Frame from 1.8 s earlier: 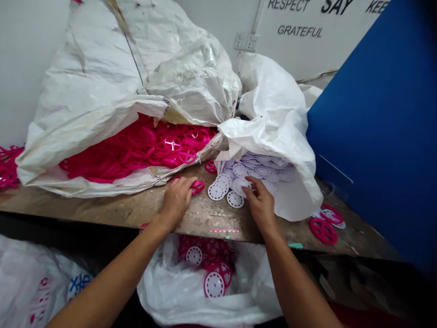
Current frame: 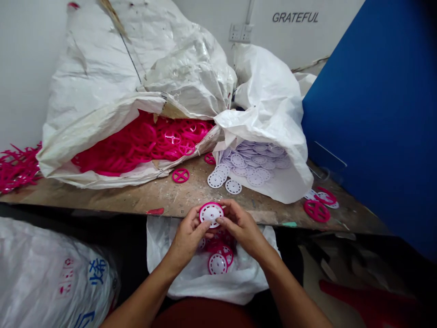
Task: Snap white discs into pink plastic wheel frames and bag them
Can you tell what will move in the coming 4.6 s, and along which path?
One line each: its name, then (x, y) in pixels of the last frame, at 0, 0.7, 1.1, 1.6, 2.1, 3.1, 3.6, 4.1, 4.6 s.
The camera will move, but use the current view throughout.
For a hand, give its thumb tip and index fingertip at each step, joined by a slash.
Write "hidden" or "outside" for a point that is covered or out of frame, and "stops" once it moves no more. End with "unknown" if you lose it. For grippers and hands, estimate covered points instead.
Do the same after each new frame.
pink wheel frame: (180, 175) (179, 175) (204, 196) (212, 211) (212, 219) hidden hidden hidden hidden
white slotted disc: (234, 186) (230, 186) (218, 192) (213, 215) (212, 221) hidden hidden hidden hidden
pink wheel frame: hidden hidden hidden hidden hidden (171, 179) (210, 202) (213, 209) (214, 213)
white slotted disc: (215, 180) (215, 180) (215, 180) (215, 180) (215, 180) (216, 180) (220, 193) (213, 211) (214, 216)
left hand: (213, 220)/(211, 209) (179, 179)/(181, 179) (196, 194)/(197, 194) (208, 212)/(212, 204) (214, 226)/(214, 219) (170, 187)/(172, 189) (207, 203)/(204, 193) (213, 208)/(213, 200) (215, 212)/(213, 205)
right hand: (218, 218)/(214, 206) (230, 190)/(230, 184) (229, 201)/(222, 197) (218, 206)/(211, 203) (219, 225)/(216, 214) (216, 179)/(216, 172) (222, 192)/(222, 182) (221, 204)/(214, 198) (220, 206)/(215, 205)

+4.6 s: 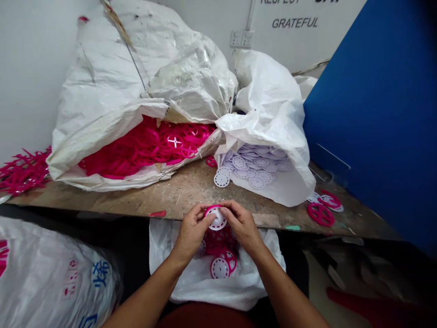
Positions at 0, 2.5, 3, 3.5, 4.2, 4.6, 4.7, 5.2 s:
pink wheel frame: hidden hidden hidden (188, 202) hidden hidden hidden (222, 231)
white slotted disc: hidden hidden hidden (259, 189) (260, 191) (263, 190) (265, 190) (242, 229)

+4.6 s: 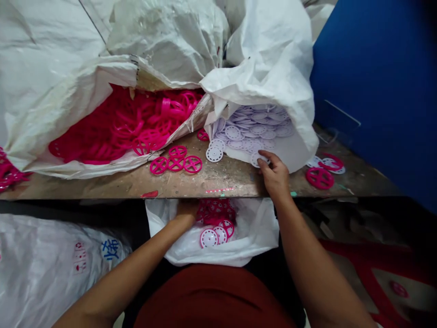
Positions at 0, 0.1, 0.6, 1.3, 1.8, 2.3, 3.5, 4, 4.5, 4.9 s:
pink wheel frame: hidden hidden (213, 205) (209, 189) (210, 195) (210, 206) hidden hidden hidden hidden
white slotted disc: (259, 159) (262, 159) (233, 202) (212, 190) (211, 199) (210, 208) hidden hidden hidden hidden
pink wheel frame: (193, 164) (193, 164) (193, 164) (193, 164) (193, 164) (193, 164) (199, 181) (208, 187) (212, 201) hidden
white slotted disc: hidden hidden hidden hidden hidden hidden (208, 172) (206, 189) (209, 203) hidden
left hand: (201, 209)/(206, 202) (199, 213)/(204, 207) (210, 222)/(223, 222) (205, 190)/(207, 183) (206, 194)/(208, 184) (209, 212)/(214, 202) (196, 182)/(193, 173) (203, 186)/(206, 178) (208, 207)/(210, 196) (187, 160)/(184, 144)
right hand: (260, 161)/(259, 151) (260, 161)/(263, 148) (240, 192)/(239, 196) (219, 185)/(216, 176) (218, 185)/(212, 185) (215, 208)/(212, 198) (217, 177)/(215, 161) (214, 180)/(207, 177) (214, 202)/(209, 188) (215, 152)/(217, 138)

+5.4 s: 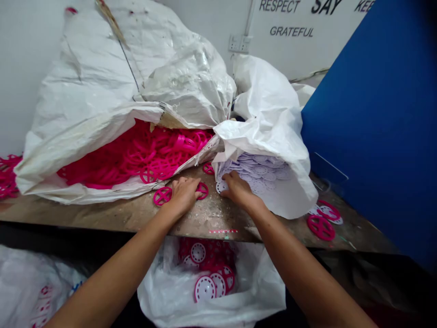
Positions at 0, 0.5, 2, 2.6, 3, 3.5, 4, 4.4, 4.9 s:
pink wheel frame: (199, 190) (211, 217) hidden hidden hidden hidden hidden hidden hidden
pink wheel frame: (179, 198) (179, 198) (180, 195) (211, 219) (211, 222) (215, 230) hidden hidden hidden
white slotted disc: (222, 186) (222, 186) (220, 188) (216, 210) (212, 226) (215, 234) hidden hidden hidden
pink wheel frame: (163, 196) (163, 196) (163, 196) (163, 196) (163, 196) (163, 196) (163, 196) (168, 200) (202, 221)
white slotted disc: hidden hidden hidden hidden hidden hidden hidden (223, 179) (203, 225)
left hand: (201, 192)/(201, 180) (211, 215)/(210, 207) (179, 202)/(179, 201) (207, 228)/(208, 215) (206, 221)/(208, 212) (214, 239)/(212, 225) (159, 215)/(163, 210) (166, 208)/(167, 208) (198, 219)/(200, 211)
right hand: (222, 192)/(222, 179) (231, 208)/(232, 201) (222, 190)/(223, 180) (220, 204)/(221, 208) (220, 220)/(214, 212) (220, 234)/(220, 223) (227, 180)/(228, 179) (227, 180)/(227, 172) (212, 217)/(205, 213)

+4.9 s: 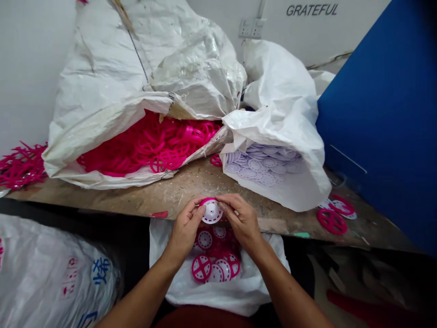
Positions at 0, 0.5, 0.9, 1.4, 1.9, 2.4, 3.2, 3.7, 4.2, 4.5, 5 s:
pink wheel frame: (210, 209) (215, 213) (217, 238) hidden hidden hidden hidden hidden hidden hidden hidden
white slotted disc: (212, 212) (215, 216) (218, 241) hidden hidden hidden hidden hidden hidden hidden hidden
pink wheel frame: hidden hidden hidden hidden (218, 207) (221, 211) (218, 231) hidden hidden hidden hidden
white slotted disc: hidden hidden hidden (250, 165) (225, 198) (222, 215) (219, 233) hidden hidden hidden hidden
pink wheel frame: hidden hidden hidden hidden hidden hidden hidden hidden (204, 204) (216, 213) (218, 219)
white slotted disc: hidden hidden hidden hidden hidden hidden hidden (239, 181) (222, 200) (217, 217) (218, 222)
left hand: (206, 206)/(208, 199) (217, 221)/(215, 209) (212, 230)/(213, 216) (163, 161)/(167, 158) (211, 217)/(218, 210) (215, 211)/(219, 204) (213, 233)/(214, 220) (154, 165)/(157, 152) (202, 200)/(199, 196) (214, 210)/(218, 204) (219, 227)/(218, 215)
right hand: (220, 205)/(213, 200) (221, 218)/(219, 204) (241, 197)/(236, 192) (247, 168)/(249, 161) (231, 193)/(233, 198) (231, 211)/(227, 207) (229, 213)/(226, 206) (238, 182)/(240, 171) (226, 203)/(227, 191) (226, 212)/(220, 205) (224, 224)/(222, 210)

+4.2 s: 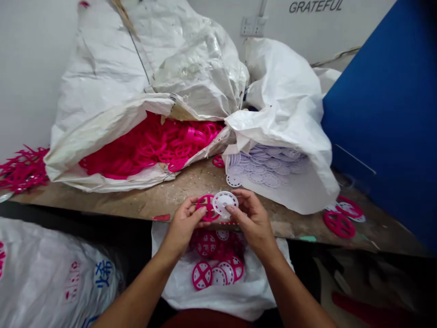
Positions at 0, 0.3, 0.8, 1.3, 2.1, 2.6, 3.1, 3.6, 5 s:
pink wheel frame: (208, 208) (220, 217) (222, 223) hidden hidden hidden hidden hidden hidden
white slotted disc: (225, 203) (221, 221) (222, 226) hidden hidden hidden hidden hidden hidden
pink wheel frame: hidden hidden hidden hidden (208, 204) (217, 209) (222, 224) (217, 220) hidden
white slotted disc: hidden hidden hidden (237, 180) (227, 197) (235, 197) (239, 213) (244, 210) hidden
left hand: (205, 204)/(202, 199) (218, 214)/(221, 207) (222, 231)/(221, 219) (175, 195)/(178, 187) (205, 214)/(208, 214) (210, 221)/(216, 220) (217, 236)/(226, 234) (216, 219)/(215, 209) (206, 206)/(209, 198)
right hand: (230, 207)/(231, 194) (231, 216)/(223, 208) (228, 228)/(226, 214) (234, 183)/(233, 178) (231, 196)/(233, 200) (237, 197)/(237, 202) (237, 219)/(233, 207) (241, 218)/(242, 199) (241, 188)/(239, 182)

